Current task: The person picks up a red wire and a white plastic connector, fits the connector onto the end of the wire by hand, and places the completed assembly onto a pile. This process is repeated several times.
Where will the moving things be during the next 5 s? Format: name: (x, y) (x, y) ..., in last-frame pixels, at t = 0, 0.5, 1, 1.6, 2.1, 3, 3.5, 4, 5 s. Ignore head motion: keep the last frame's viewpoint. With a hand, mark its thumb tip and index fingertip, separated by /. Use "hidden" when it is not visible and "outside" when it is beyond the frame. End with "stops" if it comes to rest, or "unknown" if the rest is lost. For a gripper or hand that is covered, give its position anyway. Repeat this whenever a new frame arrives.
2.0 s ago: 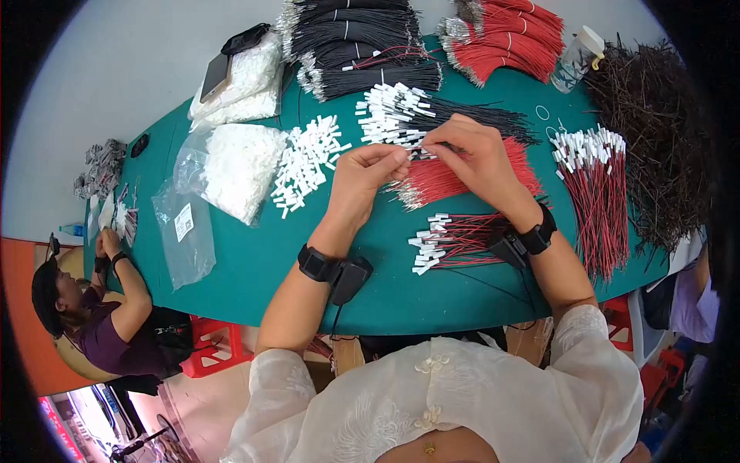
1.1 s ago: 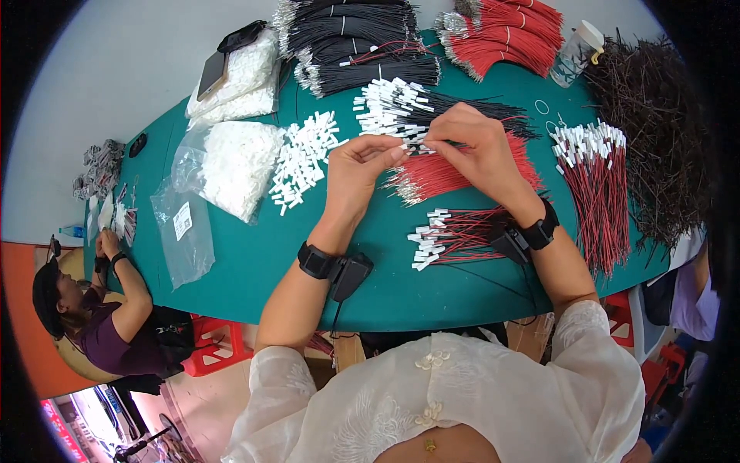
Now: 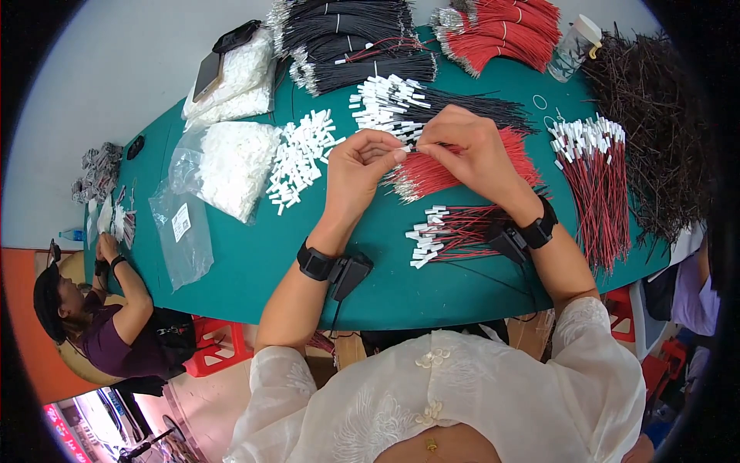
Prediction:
white connector with black wire: (406, 149) (412, 158) (386, 136) (397, 144) (397, 146) (406, 151) (406, 152) (407, 151) hidden
red wire: (449, 147) (448, 154) (461, 127) (452, 142) (453, 145) (451, 148) (450, 149) (447, 148) hidden
left hand: (402, 154)/(397, 142) (409, 160)/(406, 153) (386, 143)/(380, 134) (394, 147)/(390, 134) (396, 150)/(391, 137) (403, 156)/(397, 146) (403, 158)/(396, 151) (405, 158)/(397, 150) (373, 158)/(370, 149)
right hand: (427, 149)/(426, 142) (425, 158)/(426, 151) (442, 135)/(438, 129) (436, 144)/(432, 138) (434, 146)/(432, 140) (431, 152)/(430, 145) (428, 153)/(427, 147) (423, 153)/(421, 146) (467, 180)/(468, 176)

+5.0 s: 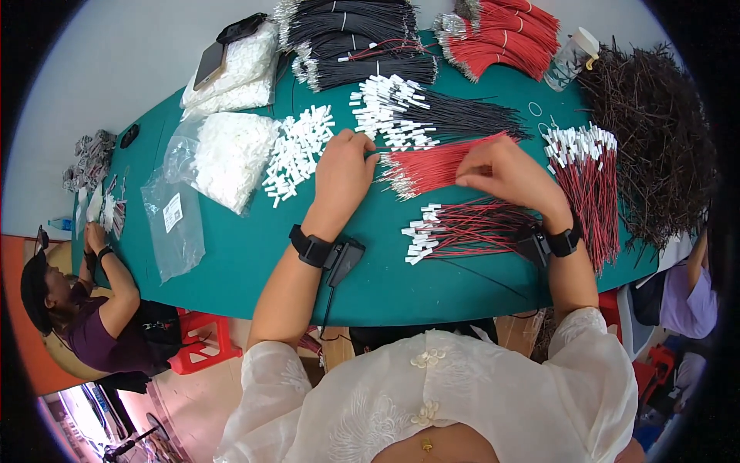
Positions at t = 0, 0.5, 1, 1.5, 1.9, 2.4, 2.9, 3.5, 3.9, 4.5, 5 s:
white connector with black wire: hidden hidden hidden (387, 135) (389, 133) (399, 143) (402, 144) (407, 147) (397, 145) (398, 147) (400, 150)
left hand: (372, 156)/(369, 147) (372, 154)/(370, 149) (388, 144)/(385, 126) (384, 144)/(388, 126) (384, 135)/(385, 131) (388, 142)/(396, 139) (392, 144)/(398, 138) (399, 147)/(402, 143) (396, 148)/(397, 138) (396, 153)/(395, 141) (401, 156)/(396, 145)
right hand: (464, 180)/(465, 177) (424, 151)/(423, 140) (418, 155)/(418, 149) (418, 153)/(418, 148) (423, 142)/(419, 134) (424, 142)/(420, 133) (424, 145)/(420, 135) (424, 147)/(421, 138) (425, 144)/(424, 136) (423, 146)/(423, 140) (421, 150)/(422, 145)

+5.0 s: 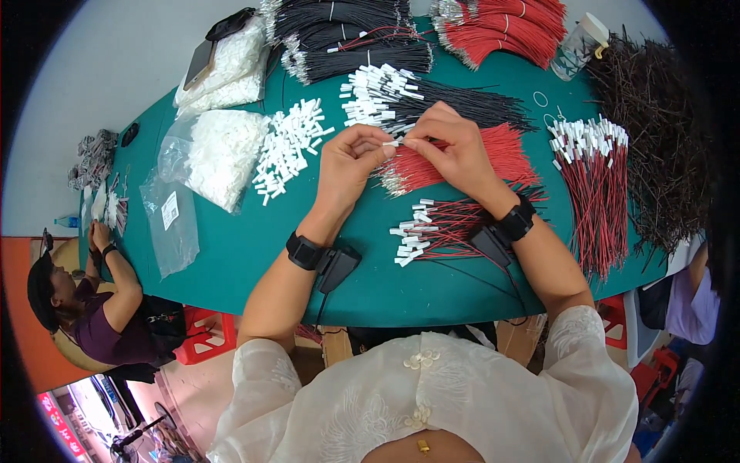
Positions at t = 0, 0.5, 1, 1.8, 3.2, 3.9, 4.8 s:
left hand: (391, 149)/(386, 138) (392, 152)/(386, 144) (392, 151)/(385, 144) (388, 149)/(384, 141) (389, 147)/(389, 137) (380, 138)/(378, 131) (422, 192)/(421, 185)
right hand: (412, 144)/(412, 138) (411, 145)/(413, 142) (410, 145)/(411, 142) (411, 146)/(411, 143) (410, 145)/(409, 139) (409, 136)/(408, 132) (433, 135)/(435, 128)

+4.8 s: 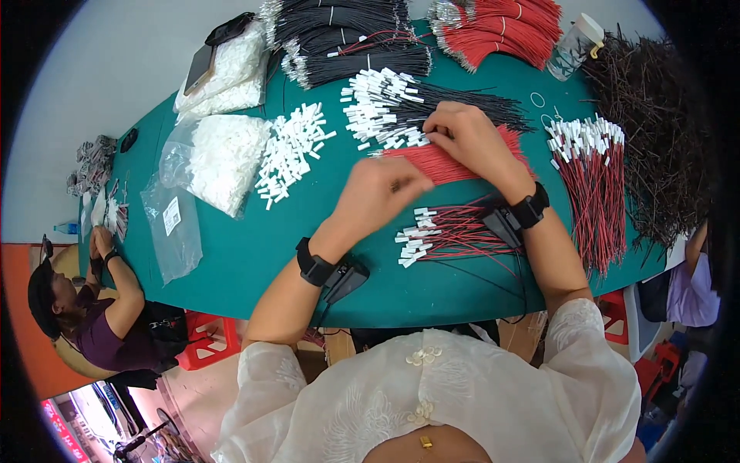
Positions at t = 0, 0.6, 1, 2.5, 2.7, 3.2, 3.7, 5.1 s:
white connector with black wire: hidden (372, 131) (379, 134) (396, 142) (393, 142) (397, 146) (399, 144) hidden
left hand: (423, 194)/(422, 187) (371, 135)/(369, 127) (379, 136)/(381, 127) (386, 144)/(389, 139) (385, 142)/(389, 135) (391, 149)/(393, 140) (394, 148)/(395, 140) (362, 153)/(360, 147)
right hand: (432, 137)/(434, 130) (412, 158)/(414, 151) (409, 154)/(411, 149) (418, 141)/(411, 133) (419, 140)/(413, 132) (415, 144)/(409, 138) (411, 144)/(407, 136) (413, 157)/(415, 147)

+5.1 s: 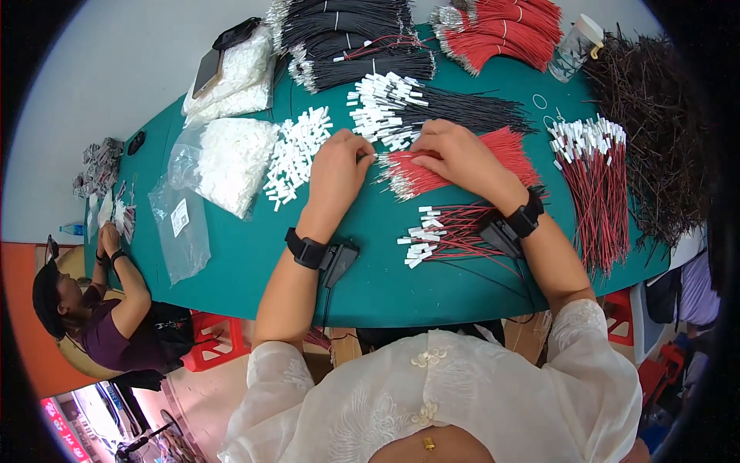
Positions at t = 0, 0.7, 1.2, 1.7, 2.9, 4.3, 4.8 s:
white connector with black wire: hidden (369, 129) (394, 143) (397, 144) (403, 148) (396, 142) (438, 283)
red wire: hidden (442, 143) (442, 141) (442, 143) (440, 146) (443, 137) (481, 266)
left hand: (368, 156)/(367, 150) (370, 133)/(367, 128) (391, 146)/(391, 140) (392, 147)/(393, 141) (400, 152)/(400, 147) (393, 143)/(394, 139) (423, 193)/(420, 184)
right hand: (418, 160)/(421, 150) (418, 146)/(415, 139) (424, 141)/(419, 133) (425, 145)/(420, 136) (417, 154)/(418, 146) (433, 139)/(434, 132) (483, 188)/(487, 176)

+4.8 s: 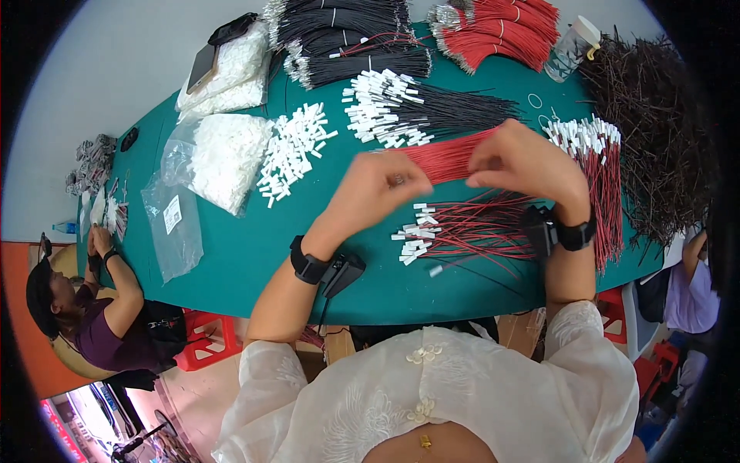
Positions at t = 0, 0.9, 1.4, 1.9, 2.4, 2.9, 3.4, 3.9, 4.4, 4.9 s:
white connector with black wire: hidden (378, 135) (386, 137) (393, 142) (393, 141) (394, 142) (395, 143) (397, 144) (401, 147) (384, 136)
red wire: hidden hidden (439, 145) (444, 138) (444, 138) (445, 136) (444, 136) (441, 142) (439, 147) (437, 130)
left hand: (419, 190)/(415, 181) (375, 136)/(378, 128) (382, 140)/(383, 130) (391, 147)/(392, 136) stops
right hand: (479, 185)/(483, 174) (414, 169)/(416, 163) (415, 155)/(412, 146) (422, 138)/(418, 129) (423, 136)/(419, 129) (424, 135)/(421, 129) (426, 136)/(421, 129) (420, 143)/(418, 136) (414, 150)/(414, 141) (422, 138)/(424, 129)

